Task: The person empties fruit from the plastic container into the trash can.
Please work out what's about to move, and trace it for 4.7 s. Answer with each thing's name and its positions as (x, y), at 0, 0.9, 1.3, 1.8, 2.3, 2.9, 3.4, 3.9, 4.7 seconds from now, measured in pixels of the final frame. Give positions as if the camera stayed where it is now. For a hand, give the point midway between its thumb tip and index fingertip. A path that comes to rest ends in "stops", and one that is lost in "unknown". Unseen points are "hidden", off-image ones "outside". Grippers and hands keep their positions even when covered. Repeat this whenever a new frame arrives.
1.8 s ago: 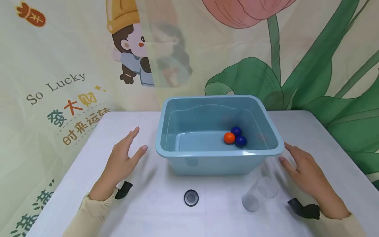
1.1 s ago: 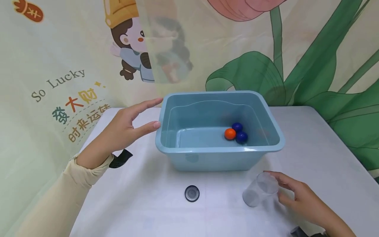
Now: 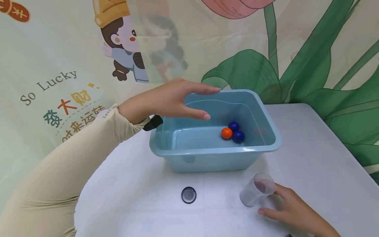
clear plastic tube: (257, 190) (268, 182) (285, 175) (290, 172) (291, 167) (294, 163) (296, 160) (297, 158) (295, 154)
orange ball: (227, 134) (227, 134) (227, 134) (227, 134) (227, 133) (228, 128) (231, 122) (237, 121) (253, 121)
left hand: (213, 104) (227, 122) (224, 131) (224, 136) (225, 136) (225, 130) (230, 124) (237, 123) (254, 124)
right hand: (255, 197) (262, 189) (279, 186) (286, 181) (292, 177) (297, 176) (301, 174) (303, 172) (303, 168)

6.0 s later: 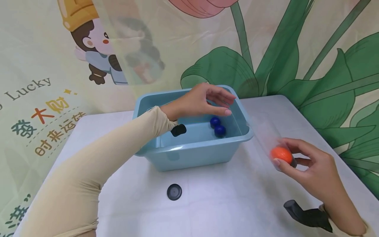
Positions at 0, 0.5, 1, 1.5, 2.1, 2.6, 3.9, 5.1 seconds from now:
blue ball: (220, 131) (220, 131) (220, 131) (221, 132) (223, 138) (223, 135) (220, 121) (231, 113)
left hand: (231, 107) (218, 109) (217, 127) (219, 130) (222, 139) (222, 136) (220, 121) (230, 113)

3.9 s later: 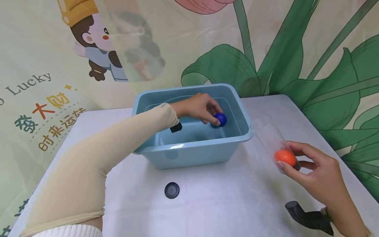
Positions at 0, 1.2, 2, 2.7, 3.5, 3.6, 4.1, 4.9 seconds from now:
clear plastic tube: (275, 144) (273, 143) (266, 141) (267, 142) (272, 146) (272, 147) (275, 147) (275, 149)
blue ball: (220, 120) (231, 112) (244, 118) (268, 144) (273, 147) (273, 148) stops
left hand: (219, 121) (230, 113) (243, 118) (250, 120) (230, 111) (228, 111) (220, 109) (218, 119)
right hand: (281, 156) (278, 154) (273, 153) (274, 154) (278, 158) (279, 159) (281, 159) (281, 161)

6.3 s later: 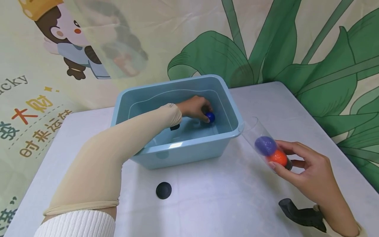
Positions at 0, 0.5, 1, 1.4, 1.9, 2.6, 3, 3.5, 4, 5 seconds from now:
clear plastic tube: (265, 144) (265, 145) (264, 144) (262, 143) (258, 140) (257, 138) (255, 136) (252, 134) (250, 135) (225, 158)
orange ball: (277, 159) (276, 159) (276, 159) (274, 157) (272, 156) (272, 154) (269, 152) (266, 150) (263, 152) (226, 173)
blue ball: (265, 146) (265, 146) (264, 146) (263, 144) (260, 142) (258, 140) (256, 138) (253, 137) (252, 138) (225, 160)
blue ball: (210, 118) (210, 115) (209, 112) (208, 108) (206, 105) (213, 105) (219, 111) (231, 116) (239, 125) (222, 147)
left hand: (209, 116) (210, 115) (210, 111) (209, 107) (208, 105) (218, 104) (223, 109) (235, 115) (231, 117) (151, 163)
right hand: (272, 157) (272, 157) (271, 157) (270, 156) (268, 152) (266, 149) (264, 148) (261, 147) (257, 148) (225, 169)

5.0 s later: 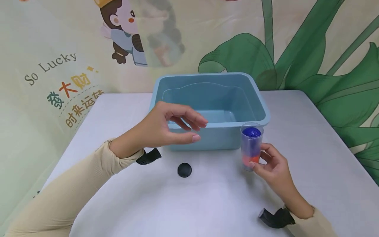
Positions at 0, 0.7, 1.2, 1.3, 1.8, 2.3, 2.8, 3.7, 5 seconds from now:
clear plastic tube: (251, 146) (234, 156) (226, 159) (225, 159) (221, 161) stops
orange ball: (250, 159) (232, 169) (220, 167) (218, 168) (215, 169) (214, 170) (214, 171) (215, 172) (217, 173)
blue ball: (251, 148) (233, 158) (225, 159) (224, 160) (220, 163) (219, 165) stops
blue ball: (252, 135) (235, 146) (230, 150) (229, 151) (226, 155) (223, 156) stops
round black cap: (185, 170) (185, 170) (185, 170) (185, 170) (185, 170) (184, 169) (184, 168) (194, 159) (209, 151)
left hand: (200, 132) (182, 161) (184, 167) (184, 168) (181, 169) (181, 170) (182, 170) (191, 161) (208, 151)
right hand: (250, 155) (232, 163) (224, 165) (223, 165) (219, 167) stops

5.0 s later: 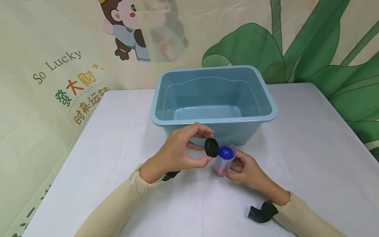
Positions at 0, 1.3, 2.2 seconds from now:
round black cap: (211, 147) (227, 152) (226, 151)
left hand: (211, 148) (229, 156) (225, 155)

